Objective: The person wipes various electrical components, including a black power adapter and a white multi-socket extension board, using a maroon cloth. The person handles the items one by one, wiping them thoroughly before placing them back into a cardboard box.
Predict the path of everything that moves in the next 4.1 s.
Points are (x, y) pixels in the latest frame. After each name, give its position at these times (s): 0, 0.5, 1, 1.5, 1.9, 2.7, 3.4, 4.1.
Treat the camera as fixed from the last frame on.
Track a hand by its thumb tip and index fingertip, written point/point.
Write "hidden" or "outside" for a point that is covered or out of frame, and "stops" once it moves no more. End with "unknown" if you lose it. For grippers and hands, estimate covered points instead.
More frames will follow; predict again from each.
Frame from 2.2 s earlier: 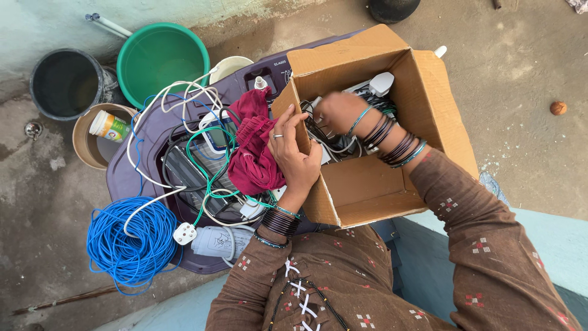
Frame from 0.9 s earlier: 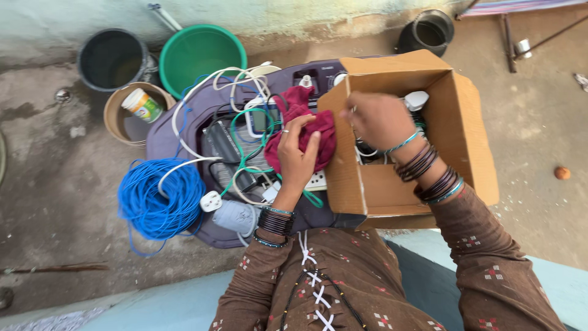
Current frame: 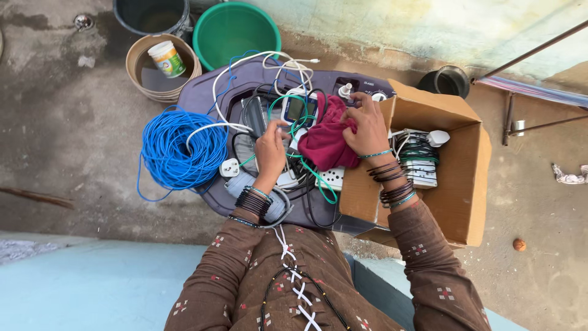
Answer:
maroon cloth: (326, 138) (332, 140) (349, 109) (374, 94) (375, 91) (396, 83) (385, 94) hidden
white extension board with green cord: (331, 175) (331, 175) (331, 175) (351, 162) (353, 160) (348, 160) (323, 166) (321, 139)
left hand: (280, 131)/(283, 124) (274, 139)/(273, 129) (289, 140)/(285, 138) (356, 158)/(355, 146) (362, 166)/(341, 135) (359, 170)/(339, 130) (321, 166)/(317, 132) (279, 140)/(279, 117)
right hand: (346, 127)/(345, 121) (328, 144)/(334, 128) (375, 93)/(377, 91) (411, 86)/(408, 81) (409, 84)/(409, 80) (431, 84)/(429, 77) (414, 85)/(414, 80) (334, 160)/(326, 135)

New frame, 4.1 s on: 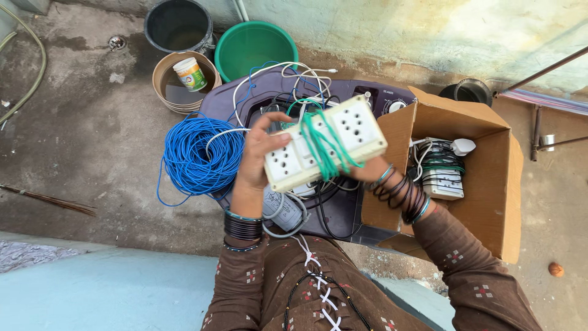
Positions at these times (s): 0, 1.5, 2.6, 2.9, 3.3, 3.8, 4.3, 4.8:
white extension board with green cord: (325, 143) (221, 126) (297, 151) (296, 166) (269, 126) (251, 108) (307, 144) (309, 181)
left hand: (285, 140)/(286, 119) (193, 145)/(230, 128) (299, 157)/(286, 129) (275, 165)/(273, 139) (244, 138)/(245, 116) (248, 123)/(229, 108) (280, 152)/(284, 128) (293, 171)/(299, 155)
right hand: (337, 166)/(331, 142) (323, 162)/(327, 168) (341, 156)/(334, 147) (363, 126)/(358, 123) (344, 145)/(343, 138) (364, 121)/(364, 122) (344, 149)/(357, 106) (344, 135)/(345, 132)

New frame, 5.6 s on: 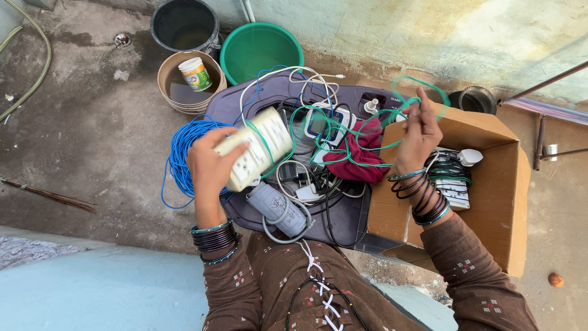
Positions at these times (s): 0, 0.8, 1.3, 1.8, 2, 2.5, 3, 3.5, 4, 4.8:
maroon cloth: (358, 154) (358, 154) (358, 154) (348, 151) (354, 154) (424, 152) (378, 174) (349, 187) (343, 199) (320, 207)
white extension board with green cord: (254, 148) (313, 204) (236, 109) (251, 113) (263, 124) (282, 129) (279, 127) (277, 128) (281, 134) (277, 154)
left hand: (246, 146)/(236, 133) (298, 190)/(314, 169) (214, 124)/(203, 104) (251, 140)/(244, 113) (261, 148)/(249, 114) (279, 154)/(267, 117) (274, 152)/(265, 116) (272, 151)/(262, 116) (274, 160)/(269, 124) (273, 183)/(264, 143)
right hand: (411, 109)/(418, 90) (337, 161)/(335, 151) (365, 123)/(382, 98) (354, 172)/(352, 158) (364, 151)/(361, 142) (448, 131)/(453, 123) (372, 145)/(355, 154) (345, 173)/(353, 165) (319, 170)/(319, 153) (320, 159)/(315, 137)

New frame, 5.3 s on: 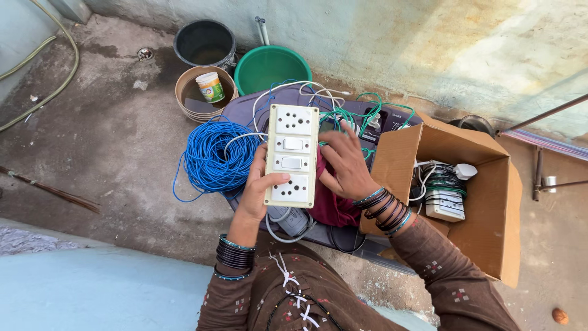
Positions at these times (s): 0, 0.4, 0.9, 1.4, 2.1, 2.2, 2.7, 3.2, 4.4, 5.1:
maroon cloth: (333, 193) (338, 182) (326, 191) (328, 186) (330, 192) (325, 193) (319, 203) (329, 205) (329, 186) (339, 194)
white extension board with green cord: (291, 154) (251, 145) (286, 149) (245, 141) (227, 146) (219, 145) (275, 182) (272, 210) (270, 218) (287, 207)
left hand: (284, 177)/(282, 145) (235, 168)/(242, 137) (276, 168)/(271, 134) (238, 161)/(236, 134) (217, 175)/(200, 156) (205, 175)/(181, 161) (271, 197)/(259, 170) (264, 222)/(270, 189) (238, 200)/(253, 175) (259, 186)/(266, 171)
right hand: (319, 167)/(320, 149) (339, 147)/(334, 138) (321, 164)/(308, 149) (332, 150)/(322, 142) (327, 158)/(320, 153) (320, 164)/(311, 157) (315, 181)/(300, 173) (319, 177)/(307, 175) (334, 152)/(313, 139) (310, 181)/(295, 175)

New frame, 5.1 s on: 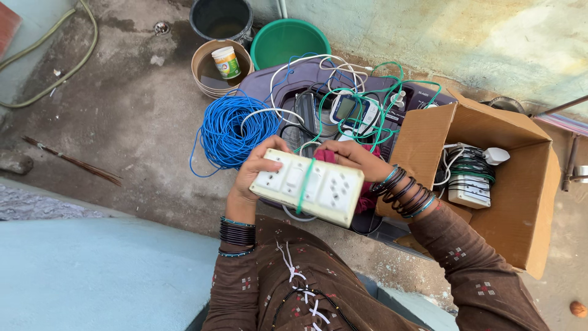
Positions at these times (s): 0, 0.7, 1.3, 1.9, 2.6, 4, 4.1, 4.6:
maroon cloth: (360, 175) (340, 188) (347, 182) (350, 186) (349, 174) (343, 189) (341, 190) (354, 165)
white extension board with green cord: (306, 187) (281, 119) (283, 117) (303, 176) (284, 172) (306, 141) (304, 140) (242, 130)
left hand: (279, 165)/(285, 150) (249, 139)/(236, 134) (280, 136)/(271, 128) (302, 178)/(298, 159) (256, 154)/(253, 131) (303, 157)/(299, 124) (300, 155)/(299, 125) (241, 144)/(236, 122)
right hand: (330, 162)/(314, 155) (326, 160)/(317, 151) (344, 151)/(336, 145) (339, 156)/(328, 146) (340, 145)/(332, 136) (325, 166)/(318, 150) (325, 164)/(319, 147) (372, 114)/(381, 107)

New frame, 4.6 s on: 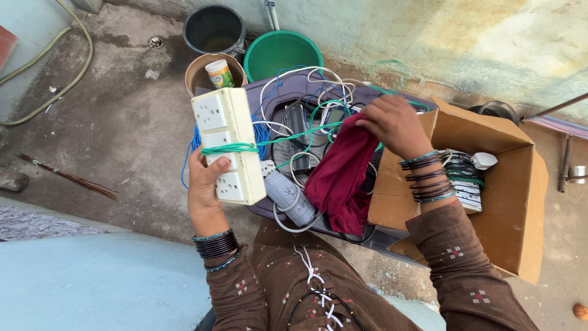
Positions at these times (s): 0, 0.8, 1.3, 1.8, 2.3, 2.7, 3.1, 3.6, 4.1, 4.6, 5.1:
maroon cloth: (342, 177) (332, 191) (329, 196) (336, 183) (333, 189) (335, 197) (331, 192) (337, 193) (352, 187) (338, 182) (346, 169)
white extension board with green cord: (229, 145) (280, 152) (278, 151) (242, 139) (269, 139) (296, 144) (285, 147) (276, 160) (314, 186) (209, 141) (268, 151)
left hand: (227, 159)/(223, 137) (271, 165)/(277, 142) (259, 157)/(280, 144) (236, 151)/(243, 134) (282, 157)/(249, 121) (295, 143)/(294, 118) (303, 151)/(315, 133) (285, 165)/(302, 143) (286, 210)/(312, 155) (223, 178)/(211, 132) (260, 180)/(260, 135)
right hand: (358, 126)/(366, 118) (325, 151)/(316, 134) (318, 166)/(321, 164) (354, 134)/(357, 127) (346, 156)/(346, 149) (335, 167)/(330, 156) (334, 154)/(329, 143) (343, 148)/(330, 133) (338, 143)/(330, 132) (376, 127)/(375, 124) (382, 107)/(373, 89)

